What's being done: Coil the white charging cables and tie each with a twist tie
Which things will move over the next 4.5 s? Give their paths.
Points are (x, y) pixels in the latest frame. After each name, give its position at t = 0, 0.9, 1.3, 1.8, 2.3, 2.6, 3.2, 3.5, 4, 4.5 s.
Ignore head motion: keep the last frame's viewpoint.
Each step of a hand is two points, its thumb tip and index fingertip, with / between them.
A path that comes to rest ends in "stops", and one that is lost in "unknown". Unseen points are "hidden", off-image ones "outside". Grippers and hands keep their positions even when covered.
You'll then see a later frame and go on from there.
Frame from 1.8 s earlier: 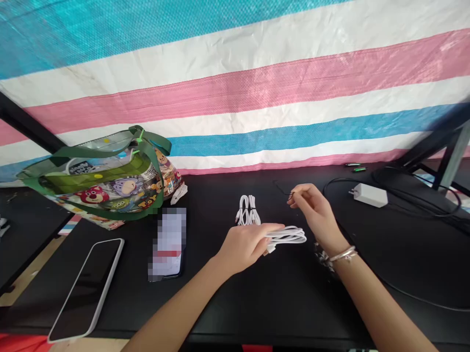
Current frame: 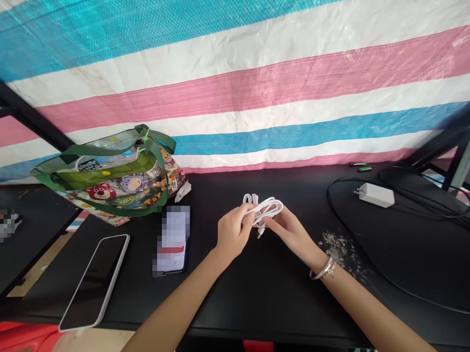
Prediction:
white charging cable: (265, 210) (266, 214) (269, 218) (265, 215) (263, 217) (261, 221) (249, 213) (244, 210) (250, 213) (252, 221)
left hand: (250, 212)/(258, 211) (254, 210)/(261, 211) (258, 212)/(263, 216) (257, 214)/(259, 213) (254, 214)/(261, 211) (255, 213)/(261, 214) (246, 200)/(244, 212) (228, 194)/(229, 207) (240, 208)/(244, 212) (239, 212)/(246, 216)
right hand: (261, 216)/(258, 211) (269, 213)/(265, 213) (271, 212)/(270, 219) (264, 217)/(269, 222) (263, 221)/(265, 224) (267, 217)/(266, 223) (290, 193)/(283, 203) (308, 186)/(302, 195) (291, 196)/(286, 200) (293, 196)/(286, 197)

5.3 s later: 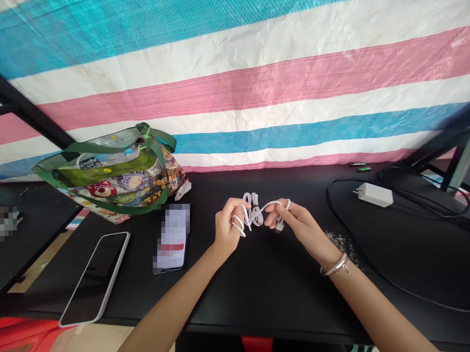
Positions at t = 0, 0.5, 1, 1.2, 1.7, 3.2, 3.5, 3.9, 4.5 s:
white charging cable: (251, 216) (261, 221) (261, 226) (262, 228) (264, 241) (261, 225) stops
left hand: (243, 206)/(249, 212) (255, 217)/(271, 212) (255, 215)/(269, 208) (259, 215)/(273, 212) (269, 224)/(287, 226) (258, 214)/(267, 208) (256, 213)/(266, 208) (258, 214)/(268, 207) (257, 218)/(269, 213)
right hand: (276, 202)/(265, 213) (259, 219)/(259, 221) (266, 212)/(266, 232) (267, 214)/(272, 243) (275, 233)/(288, 263) (269, 207)/(260, 223) (265, 212)/(256, 224) (263, 212)/(258, 221) (257, 233)/(256, 228)

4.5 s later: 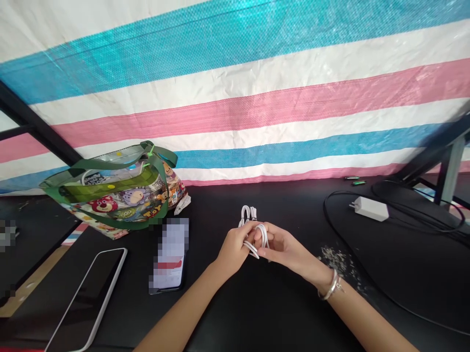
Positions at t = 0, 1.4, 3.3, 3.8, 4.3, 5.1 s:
white charging cable: (258, 240) (262, 240) (267, 235) (264, 234) (265, 232) (257, 246)
right hand: (256, 250)/(255, 245) (263, 223)/(262, 238) (273, 215)/(266, 229) (268, 216)/(265, 238) (269, 214)/(264, 233) (259, 228)/(256, 244)

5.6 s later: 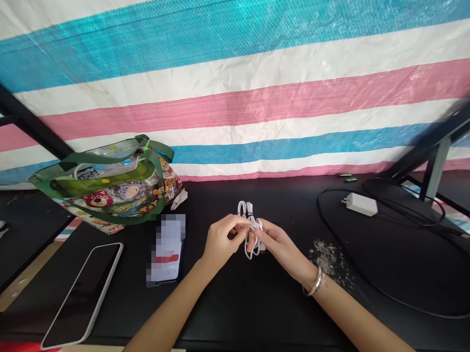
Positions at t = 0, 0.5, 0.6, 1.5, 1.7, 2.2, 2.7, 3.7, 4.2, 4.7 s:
left hand: (242, 226)/(251, 228) (242, 226)/(255, 224) (242, 226)/(255, 224) (244, 227)/(255, 225) (245, 226)/(257, 227) (245, 228)/(260, 223) (245, 227)/(259, 228) (269, 258)/(264, 215) (262, 253)/(262, 234) (258, 250)/(259, 234)
right hand: (253, 226)/(251, 239) (255, 224)/(244, 239) (255, 226)/(243, 241) (256, 228)/(242, 240) (255, 229)/(241, 241) (256, 232)/(242, 240) (253, 236)/(239, 241) (259, 231)/(249, 236) (256, 234)/(247, 238) (259, 228)/(256, 239)

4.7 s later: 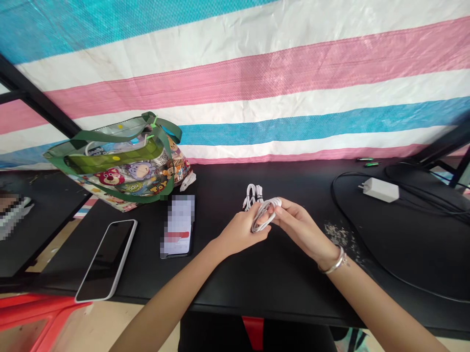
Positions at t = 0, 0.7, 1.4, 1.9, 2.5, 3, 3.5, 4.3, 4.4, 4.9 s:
white charging cable: (265, 214) (268, 218) (271, 217) (271, 215) (268, 215) (262, 204) (261, 203) (276, 219) stops
black twist tie: hidden hidden hidden hidden hidden (290, 205) (286, 207) (277, 214) (278, 216) (275, 215)
left hand: (267, 229)/(269, 214) (266, 228)/(266, 215) (270, 216)/(273, 213) (269, 216)/(272, 218) (259, 209)/(261, 214) (249, 199)/(249, 203) (248, 199)/(249, 203) (267, 208)/(260, 216) (268, 207)/(260, 216) (269, 205)/(261, 215)
right hand: (273, 206)/(267, 218) (269, 205)/(270, 213) (281, 198)/(278, 208) (284, 196)/(279, 206) (284, 198)/(279, 209) (289, 193)/(284, 195) (288, 208)/(286, 210) (271, 210)/(278, 204) (273, 207)/(279, 204) (272, 205)/(278, 205)

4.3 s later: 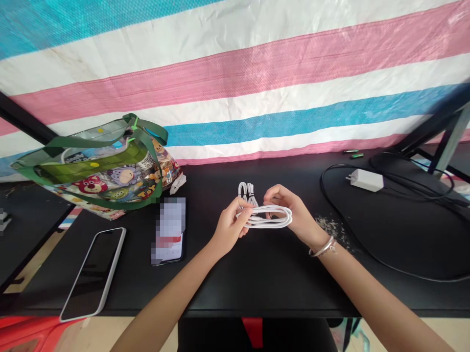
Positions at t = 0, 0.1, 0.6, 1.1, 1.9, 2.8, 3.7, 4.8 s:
white charging cable: (266, 217) (267, 217) (266, 215) (266, 213) (262, 209) (260, 209) (278, 230) (275, 230)
left hand: (256, 208)/(250, 216) (257, 207)/(251, 216) (258, 204)/(251, 214) (257, 203)/(250, 215) (252, 201)/(252, 206) (250, 201)/(258, 204) (268, 216)/(275, 215) (266, 219)/(265, 218)
right hand: (260, 209)/(268, 202) (261, 206)/(268, 202) (261, 204)/(267, 203) (258, 205)/(266, 204) (260, 205)/(264, 197) (266, 205)/(266, 193) (278, 202)/(282, 189) (279, 204)/(280, 190)

